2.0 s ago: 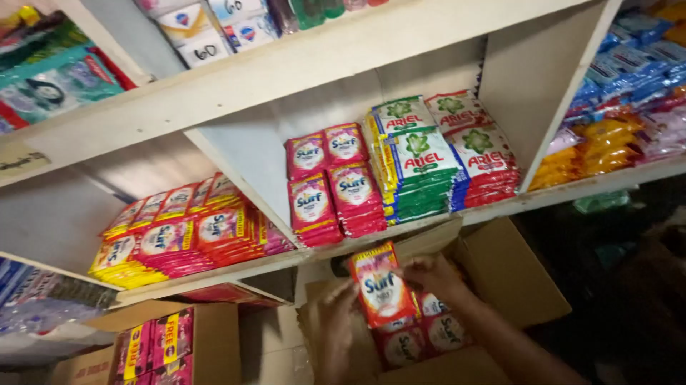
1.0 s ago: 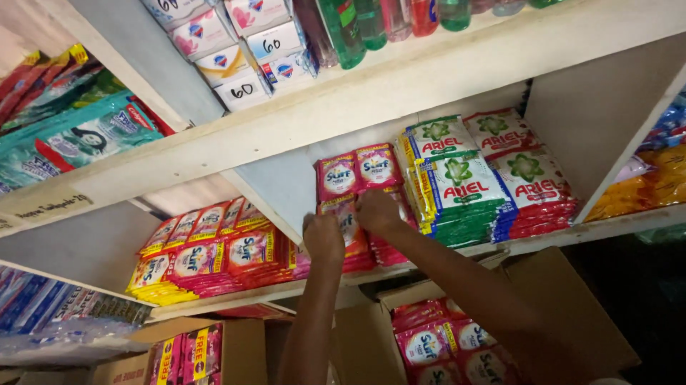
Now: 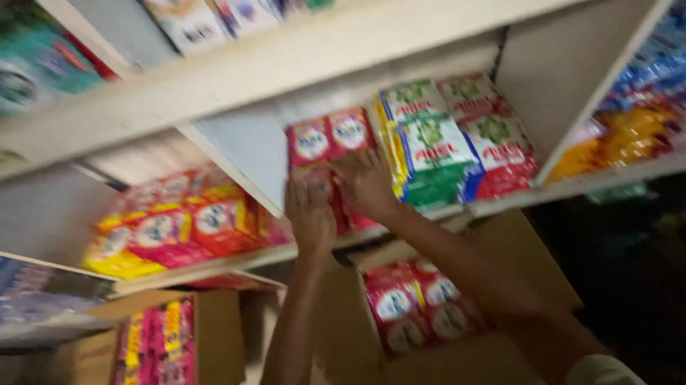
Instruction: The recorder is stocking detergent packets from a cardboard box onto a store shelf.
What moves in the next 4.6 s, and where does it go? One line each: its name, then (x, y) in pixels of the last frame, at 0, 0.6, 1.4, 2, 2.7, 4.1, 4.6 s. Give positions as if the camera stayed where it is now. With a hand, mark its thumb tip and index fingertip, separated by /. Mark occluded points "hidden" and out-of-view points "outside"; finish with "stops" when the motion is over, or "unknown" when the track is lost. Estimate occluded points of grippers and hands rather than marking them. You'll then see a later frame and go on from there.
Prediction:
left hand: (322, 195)/(315, 179) (413, 306)/(415, 298) (415, 321)/(417, 310) (416, 311)/(407, 303) (414, 317)/(408, 307) (377, 295)/(396, 279) (378, 298)/(397, 281)
right hand: (337, 179)/(332, 163) (431, 289)/(435, 291) (434, 310)/(433, 305) (451, 281)/(461, 265) (434, 313)/(428, 299) (432, 320)/(424, 310) (432, 316)/(428, 309)

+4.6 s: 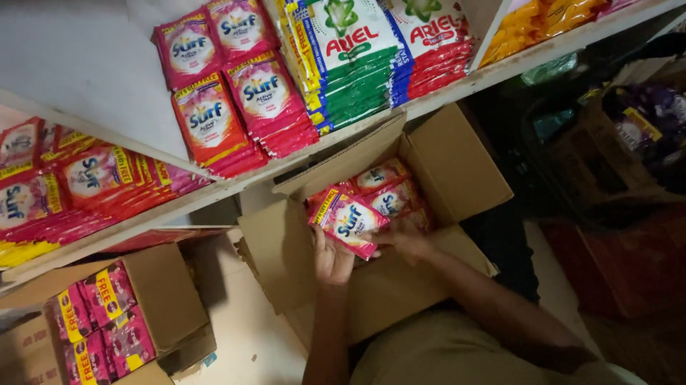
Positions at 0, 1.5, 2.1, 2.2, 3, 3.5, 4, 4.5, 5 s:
pink Surf detergent sachet bundle: (348, 222) (273, 104) (264, 74) (262, 74) (269, 75) stops
left hand: (312, 228)/(331, 206) (246, 109)/(232, 99) (241, 74)/(240, 72) (242, 69)/(242, 75) (249, 99)/(245, 95) (366, 221)/(364, 218) (360, 212)/(370, 217) (359, 215)/(367, 220) (372, 228)/(368, 211)
right hand: (368, 235)/(366, 227) (285, 80)/(288, 79) (275, 70)/(260, 48) (270, 77)/(257, 51) (308, 118)/(294, 97) (385, 203)/(383, 199) (390, 226)/(389, 217) (385, 206)/(380, 187) (380, 222)/(369, 218)

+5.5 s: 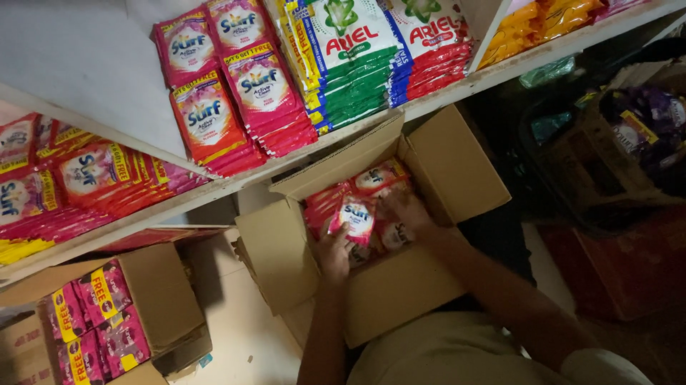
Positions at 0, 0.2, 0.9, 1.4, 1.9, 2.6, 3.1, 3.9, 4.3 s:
pink Surf detergent sachet bundle: (354, 217) (351, 209) (361, 216) (350, 228) (354, 224) (358, 225) (277, 155) (221, 97) (220, 100)
left hand: (346, 225)/(336, 215) (346, 232)/(333, 216) (364, 228)/(366, 220) (322, 214)/(335, 201) (314, 217)/(335, 202) (347, 232)/(340, 213) (243, 161)/(238, 153) (216, 104)/(200, 82) (236, 107)/(220, 78)
right hand: (386, 196)/(384, 199) (371, 208)/(363, 208) (372, 225)/(371, 211) (369, 234)/(367, 235) (381, 226)/(382, 209) (372, 211)/(372, 210) (295, 134)/(299, 139) (225, 78)/(218, 64) (231, 89)/(217, 62)

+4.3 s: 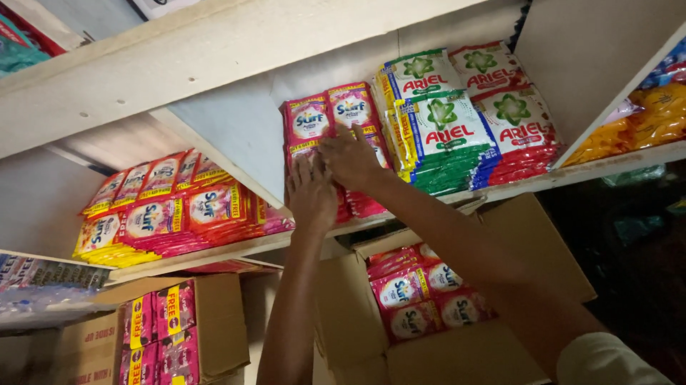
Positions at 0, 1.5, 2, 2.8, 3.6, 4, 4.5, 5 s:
pink Surf detergent sachet bundle: (311, 169) (312, 190) stops
pink Surf detergent sachet bundle: hidden hidden hidden hidden (409, 288) (413, 298) (425, 306) (420, 312)
left hand: (329, 179)/(321, 156) (406, 322)/(403, 301) (413, 328)/(407, 302) (415, 318)/(416, 311) (410, 309)/(393, 285) (404, 321)/(397, 295) (400, 299)/(412, 287) (398, 303)/(413, 291)
right hand: (328, 165)/(321, 144) (443, 314)/(437, 305) (440, 314)/(439, 305) (449, 324)/(450, 319) (437, 282)/(426, 288) (427, 296)/(422, 287) (433, 274)/(432, 277) (430, 272)/(431, 269)

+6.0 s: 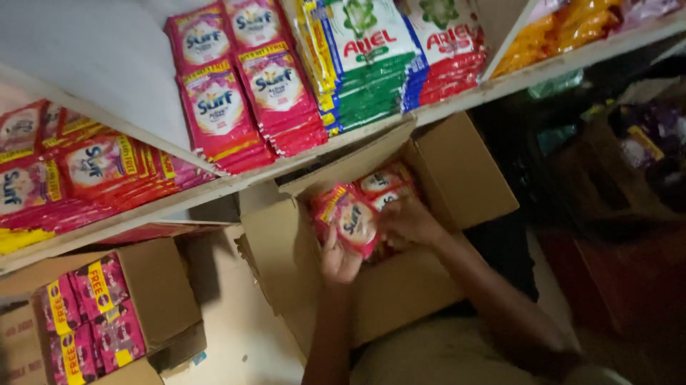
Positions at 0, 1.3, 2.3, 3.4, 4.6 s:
pink Surf detergent sachet bundle: (352, 221) (366, 231) (367, 217) (347, 216) (265, 31)
left hand: (328, 219)/(345, 200) (361, 226)/(351, 209) (369, 238)/(364, 221) (330, 218)/(327, 200) (238, 41)/(219, 23)
right hand: (373, 225)/(383, 230) (376, 232)/(379, 224) (369, 196)/(367, 189) (366, 226)/(361, 199) (284, 12)/(286, 7)

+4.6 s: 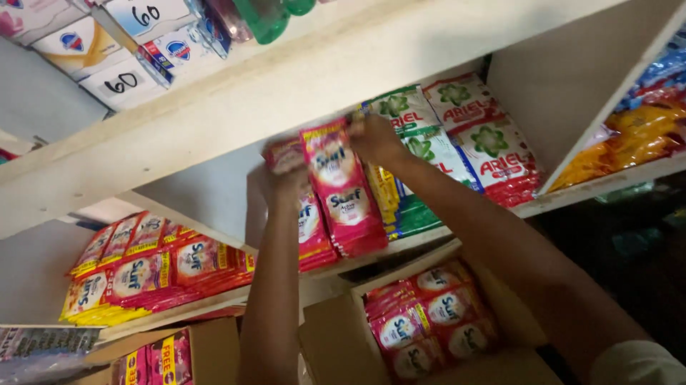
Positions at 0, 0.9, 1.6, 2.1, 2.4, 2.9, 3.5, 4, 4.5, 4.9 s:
pink Surf detergent sachet bundle: (331, 158) (328, 135) (324, 148) stops
pink Surf detergent sachet bundle: hidden hidden (391, 322) (391, 322) (391, 322) (392, 325) (413, 321) (407, 350) (415, 348) (425, 337)
left hand: (309, 166)/(297, 153) (305, 138)/(299, 139) (412, 323)/(407, 319) (391, 332)/(390, 317) (388, 339)/(383, 312) (393, 334)/(399, 316) (413, 342)/(402, 308) (390, 348)/(399, 320) (381, 332)/(399, 317) (423, 363)/(415, 323)
right hand: (347, 146)/(349, 142) (329, 152)/(321, 132) (438, 288)/(438, 282) (446, 327)/(440, 320) (446, 329)/(434, 317) (443, 322)/(437, 314) (446, 301)/(426, 313) (425, 360)/(417, 342) (428, 341)/(420, 327) (432, 314)/(428, 308)

